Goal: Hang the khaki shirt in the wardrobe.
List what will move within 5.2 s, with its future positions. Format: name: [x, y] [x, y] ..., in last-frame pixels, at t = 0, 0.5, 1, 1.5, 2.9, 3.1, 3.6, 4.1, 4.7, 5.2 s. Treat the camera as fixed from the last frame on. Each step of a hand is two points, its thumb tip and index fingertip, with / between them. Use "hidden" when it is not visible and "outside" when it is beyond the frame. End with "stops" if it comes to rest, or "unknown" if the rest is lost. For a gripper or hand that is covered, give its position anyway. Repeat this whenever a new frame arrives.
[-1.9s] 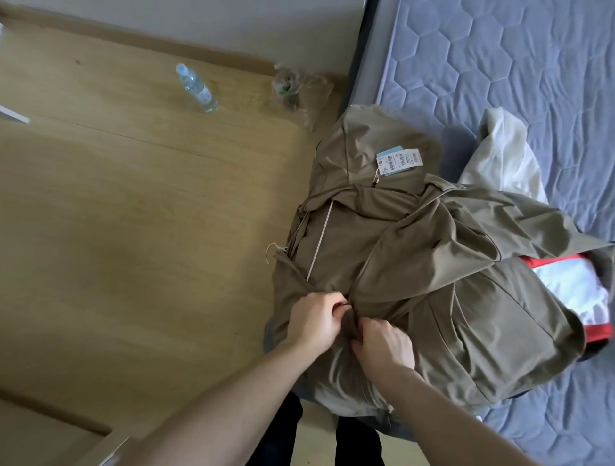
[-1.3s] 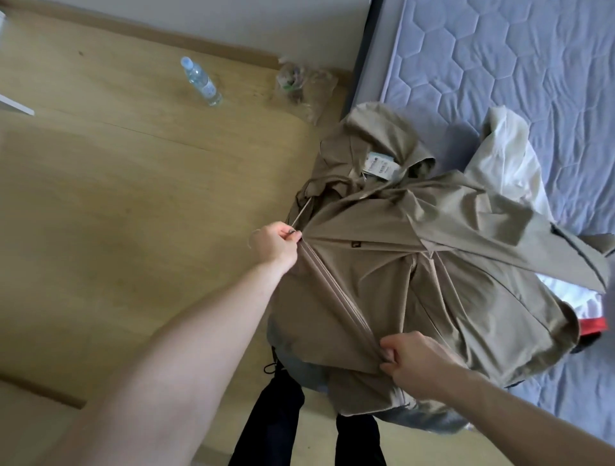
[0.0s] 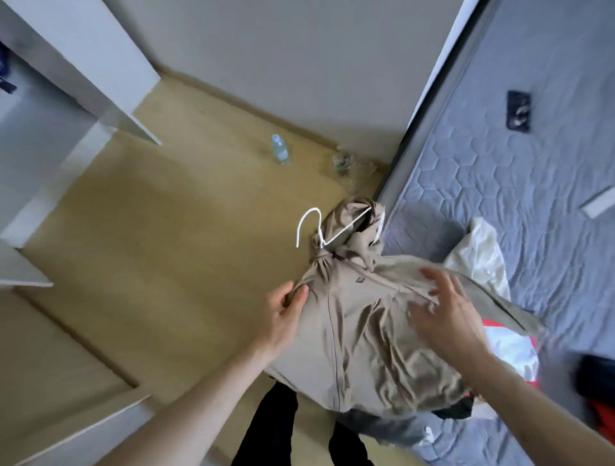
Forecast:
khaki hooded shirt: [370, 322] [240, 278] outside outside outside outside outside outside outside outside
white wire hanger: [329, 242] outside hidden hidden outside outside outside outside outside outside
left hand: [306, 289]/[296, 310] outside unknown
right hand: [407, 301]/[419, 273] [343, 149]/[326, 87] unknown

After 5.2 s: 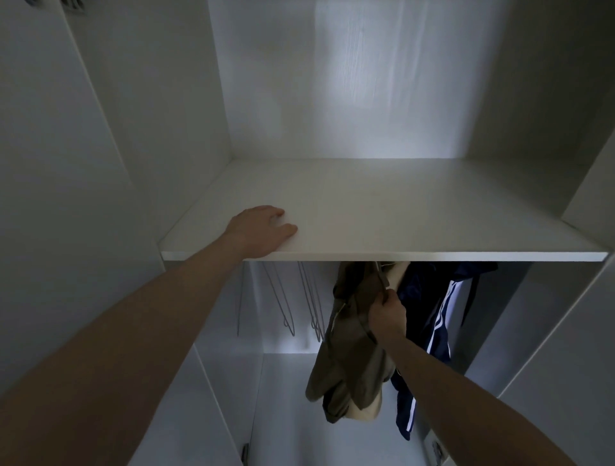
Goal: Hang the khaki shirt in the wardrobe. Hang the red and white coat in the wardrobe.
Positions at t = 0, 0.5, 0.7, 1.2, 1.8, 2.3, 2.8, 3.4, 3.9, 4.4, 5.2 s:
white wire hanger: [381, 272] [367, 270] [362, 268] [352, 269] [352, 269] [352, 269] [352, 269] [352, 269] hidden hidden hidden
white wire hanger: [315, 302] [315, 302] [315, 302] [315, 302] [310, 295] [309, 294] [325, 302] [337, 364] outside hidden hidden
left hand: [295, 226]/[281, 211] [292, 225]/[278, 211] [292, 225]/[279, 210] [293, 226]/[280, 212] [293, 225]/[280, 210] [293, 224]/[279, 210] [293, 225]/[281, 215] [290, 229]/[287, 219] [361, 340]/[371, 311] outside unknown
right hand: [381, 294]/[378, 299] [378, 301]/[380, 299] [369, 295]/[379, 289] [317, 309]/[325, 293] [316, 309]/[314, 312] [311, 305]/[308, 310] [321, 326]/[318, 332] [356, 430]/[342, 431] outside unknown

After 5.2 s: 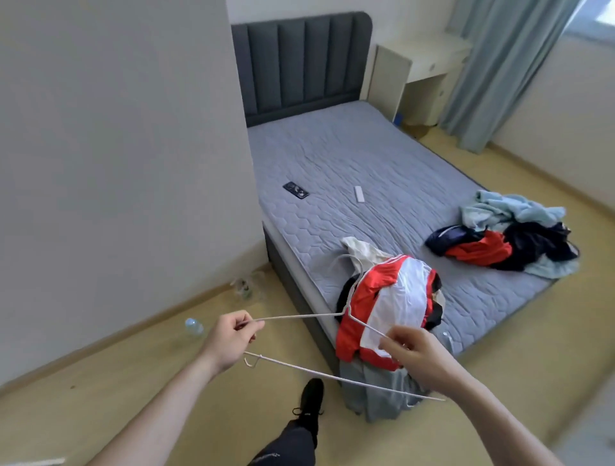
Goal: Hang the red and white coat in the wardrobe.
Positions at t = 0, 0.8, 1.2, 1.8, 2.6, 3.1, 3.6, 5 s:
red and white coat: [389, 307] [389, 301] [398, 312] [406, 297] [362, 350] [303, 346] [343, 326] [329, 406]
white wire hanger: [341, 341] [437, 257] [434, 250] [451, 251] [430, 316] [382, 303] [390, 242] [371, 301]
left hand: [260, 326]/[250, 339] [367, 274]/[363, 273] [387, 278]/[388, 277] [414, 271]/[415, 276] [409, 265]/[412, 265] [291, 270]/[296, 269] [395, 371]/[356, 342] [313, 328]/[320, 350]
right hand: [379, 341]/[387, 358] [448, 262]/[463, 267] [448, 265]/[462, 267] [457, 259]/[473, 262] [403, 326]/[421, 316] [373, 337]/[370, 319] [356, 274]/[380, 255] [378, 320]/[407, 313]

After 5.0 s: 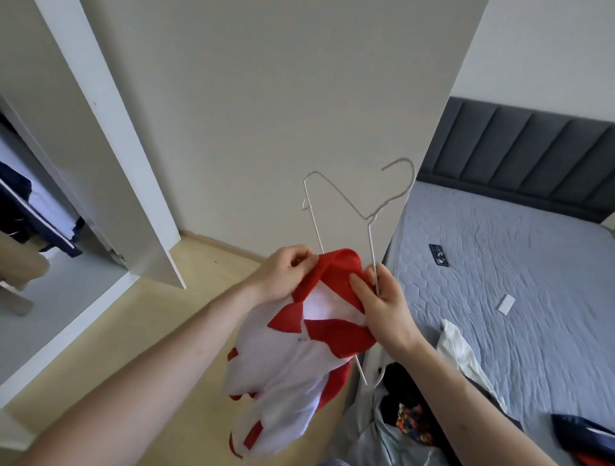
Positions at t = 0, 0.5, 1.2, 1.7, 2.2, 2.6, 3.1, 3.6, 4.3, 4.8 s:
red and white coat: [298, 341] [355, 359] [374, 336] [360, 322] [368, 325] [300, 321] [262, 290] [291, 285] [317, 310] [314, 287]
white wire hanger: [351, 250] [377, 251] [437, 233] [392, 197] [411, 231] [400, 243] [380, 259] [350, 280] [359, 277] [379, 266]
left hand: [317, 253]/[312, 271] [325, 356]/[336, 355] [365, 361]/[358, 372] [323, 342]/[324, 314] [321, 275]/[323, 271] [307, 237]/[303, 244] [265, 212]/[265, 215] [329, 196]/[331, 192] [378, 221]/[371, 226] [351, 250]/[370, 235]
right hand: [351, 275]/[373, 290] [364, 271]/[386, 285] [419, 250]/[439, 269] [388, 226]/[418, 236] [418, 255]/[452, 271] [445, 251]/[431, 265] [430, 262]/[429, 290] [384, 275]/[391, 301] [392, 276]/[400, 309] [416, 266]/[412, 301]

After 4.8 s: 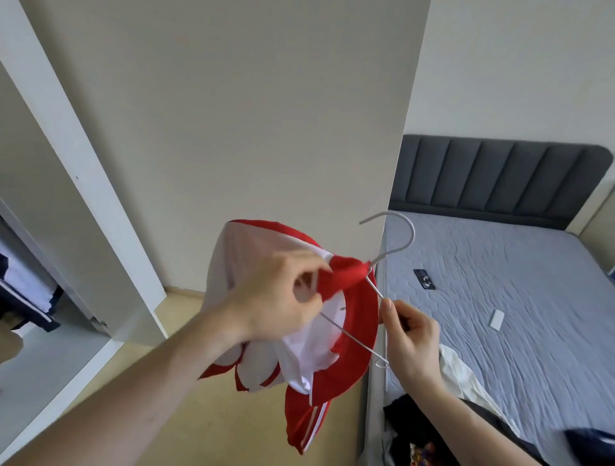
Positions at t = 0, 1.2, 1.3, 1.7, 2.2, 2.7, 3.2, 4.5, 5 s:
red and white coat: [293, 331] [288, 313] [286, 312] [301, 301] [344, 297] [367, 286] [398, 296] [587, 363] [483, 428]
white wire hanger: [354, 303] [352, 239] [328, 242] [317, 256] [343, 219] [376, 210] [399, 209] [569, 287] [428, 370]
left hand: [323, 292]/[338, 276] [295, 194]/[280, 204] [271, 198]/[259, 204] [264, 218]/[260, 228] [304, 220]/[280, 241] [336, 214]/[306, 234] [360, 224]/[329, 249] [558, 318]/[566, 338] [427, 393]/[436, 401]
right hand: [386, 298]/[388, 332] [373, 330]/[369, 339] [400, 312]/[395, 314] [425, 231]/[408, 219] [391, 269]/[401, 237] [370, 344]/[375, 337] [367, 337]/[370, 331] outside outside/[521, 456]

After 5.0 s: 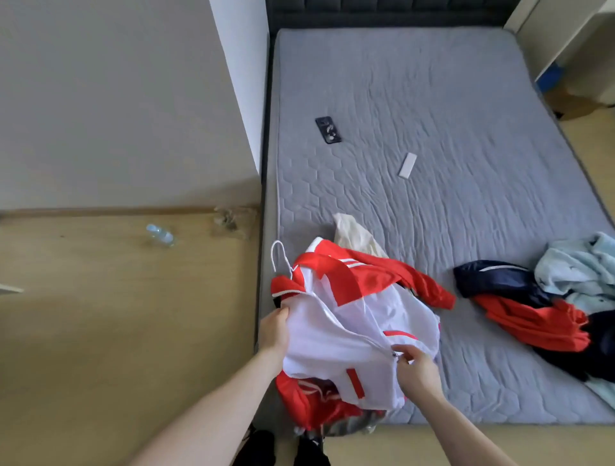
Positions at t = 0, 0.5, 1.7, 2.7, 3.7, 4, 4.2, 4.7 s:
red and white coat: [351, 331] [341, 328] [344, 326] [344, 324] [340, 327] [338, 326] [334, 323] [324, 319]
white wire hanger: [293, 274] [268, 297] [270, 301] [270, 301] [270, 301] [261, 299] [253, 281] [293, 259]
left hand: [286, 308]/[296, 316] [264, 331]/[254, 322] [337, 361]/[330, 350] [326, 358]/[326, 364] [266, 307]/[253, 307] [274, 327]/[267, 331] [260, 314]/[265, 320] [271, 322]/[263, 347]
right hand: [403, 360]/[390, 348] [344, 346]/[338, 340] [351, 380]/[348, 360] [336, 377]/[347, 363] [356, 379]/[357, 375] [342, 371]/[341, 356] [343, 364]/[341, 349] [368, 303]/[370, 254]

